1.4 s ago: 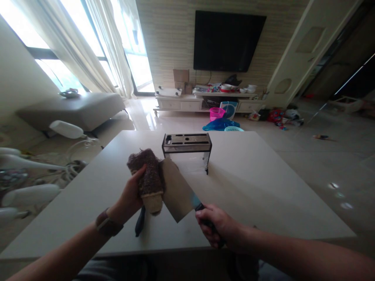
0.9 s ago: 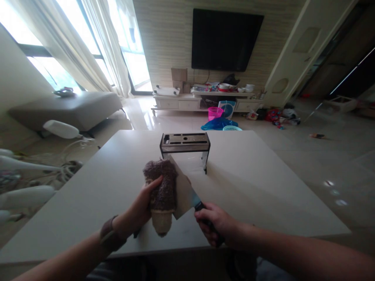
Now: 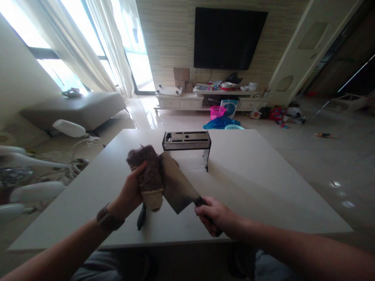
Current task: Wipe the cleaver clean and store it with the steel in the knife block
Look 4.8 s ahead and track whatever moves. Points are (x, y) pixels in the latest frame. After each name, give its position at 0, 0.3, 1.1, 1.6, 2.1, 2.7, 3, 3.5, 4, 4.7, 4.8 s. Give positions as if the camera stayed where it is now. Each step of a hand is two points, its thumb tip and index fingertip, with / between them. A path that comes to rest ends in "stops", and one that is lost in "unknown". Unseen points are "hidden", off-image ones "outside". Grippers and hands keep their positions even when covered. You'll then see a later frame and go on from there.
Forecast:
brown and beige cloth: (148, 176) (149, 176) (150, 178) (150, 178) (151, 179) (159, 178) (150, 174) (163, 183) (150, 174) (162, 186) (160, 185)
left hand: (150, 164)/(155, 161) (150, 165)/(155, 163) (151, 165)/(156, 161) (151, 165)/(155, 162) (152, 166)/(157, 163) (160, 167)/(165, 166) (151, 163)/(157, 160) (163, 171)/(169, 169) (151, 162)/(156, 158) (163, 173)/(168, 169) (161, 171)/(166, 168)

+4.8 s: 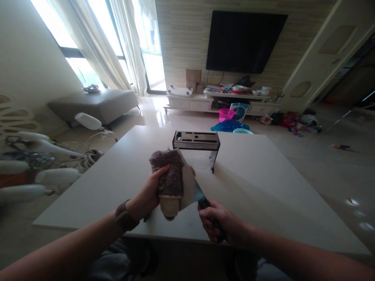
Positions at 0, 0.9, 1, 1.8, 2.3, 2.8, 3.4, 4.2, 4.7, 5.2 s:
steel cleaver with black handle: (192, 190) (191, 192) (190, 191) (191, 192) (192, 193) (190, 187) (189, 190) (202, 186) (199, 185) (199, 184)
brown and beige cloth: (169, 181) (160, 171) (159, 172) (163, 174) (167, 179) (165, 171) (165, 172) (183, 180) (184, 184) (184, 187)
left hand: (171, 168)/(176, 166) (161, 160)/(164, 157) (162, 160)/(166, 158) (165, 162)/(170, 160) (169, 167)/(174, 165) (167, 160)/(172, 158) (169, 161)/(175, 159) (187, 170)/(185, 164) (185, 173)/(183, 167) (186, 173)/(187, 169)
right hand: (199, 214)/(204, 215) (205, 217)/(208, 217) (204, 216)/(207, 216) (205, 217)/(208, 216) (204, 216)/(206, 216) (202, 211)/(206, 211) (196, 212)/(201, 212) (204, 208)/(208, 211) (198, 206)/(204, 214) (198, 205)/(204, 213)

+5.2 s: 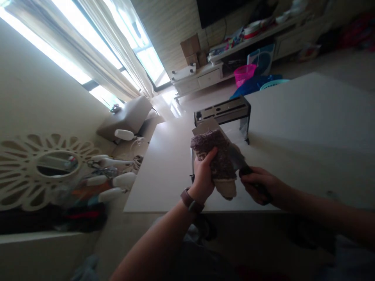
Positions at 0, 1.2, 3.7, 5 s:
steel cleaver with black handle: (234, 155) (234, 150) (246, 161) (250, 171)
brown and beige cloth: (217, 162) (221, 160) hidden (245, 168)
right hand: (238, 176)/(248, 183) (244, 175)/(248, 178) (265, 177)/(255, 195) (243, 159)/(238, 162)

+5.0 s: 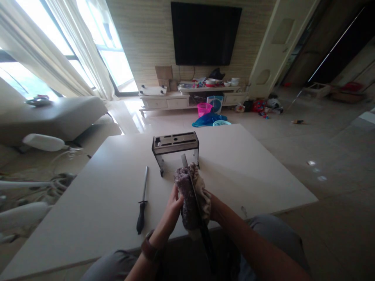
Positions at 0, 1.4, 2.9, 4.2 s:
steel cleaver with black handle: (194, 199) (201, 187) (197, 166) (204, 161)
brown and beige cloth: (191, 197) (226, 167) (208, 181) (211, 178)
left hand: (188, 192)/(188, 182) (187, 205)/(189, 205) (203, 209)/(201, 212) (200, 212)/(198, 215)
right hand: (188, 190)/(185, 192) (216, 170)/(217, 164) (201, 182)/(205, 172) (204, 178)/(207, 172)

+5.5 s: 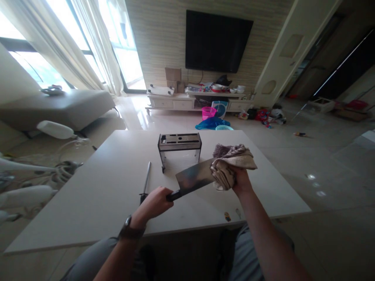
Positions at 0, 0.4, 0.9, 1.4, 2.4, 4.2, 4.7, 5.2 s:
steel cleaver with black handle: (192, 179) (165, 152) (166, 152) (174, 154) (198, 147) (205, 133) (201, 130) (198, 127)
brown and beige cloth: hidden (221, 171) (203, 190) (204, 197) stops
honing steel with black handle: (145, 187) (145, 187) (145, 187) (145, 187) (145, 187) hidden (130, 180) (126, 174)
left hand: (169, 203)/(167, 205) (168, 191)/(160, 195) (168, 192)/(160, 197) (180, 195)/(171, 200) (189, 205)/(192, 200) unknown

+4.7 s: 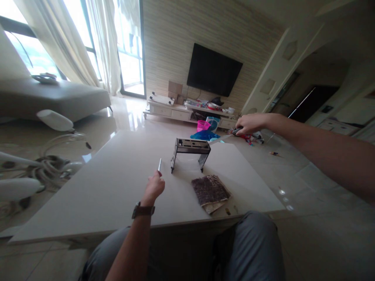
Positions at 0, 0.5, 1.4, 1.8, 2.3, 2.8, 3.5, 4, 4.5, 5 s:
steel cleaver with black handle: (215, 138) (213, 136) (199, 154) stops
honing steel with black handle: (159, 172) (158, 165) (160, 153) (180, 152) (184, 150) (210, 118) (207, 121) (196, 139) stops
left hand: (159, 179)/(161, 176) (159, 174)/(161, 170) (163, 167)/(162, 164) (176, 168)/(169, 167) (167, 170)/(169, 159) (168, 171)/(172, 164) (172, 168)/(173, 169) (177, 174)/(173, 170) (178, 173)/(176, 173) (207, 197)/(207, 191)

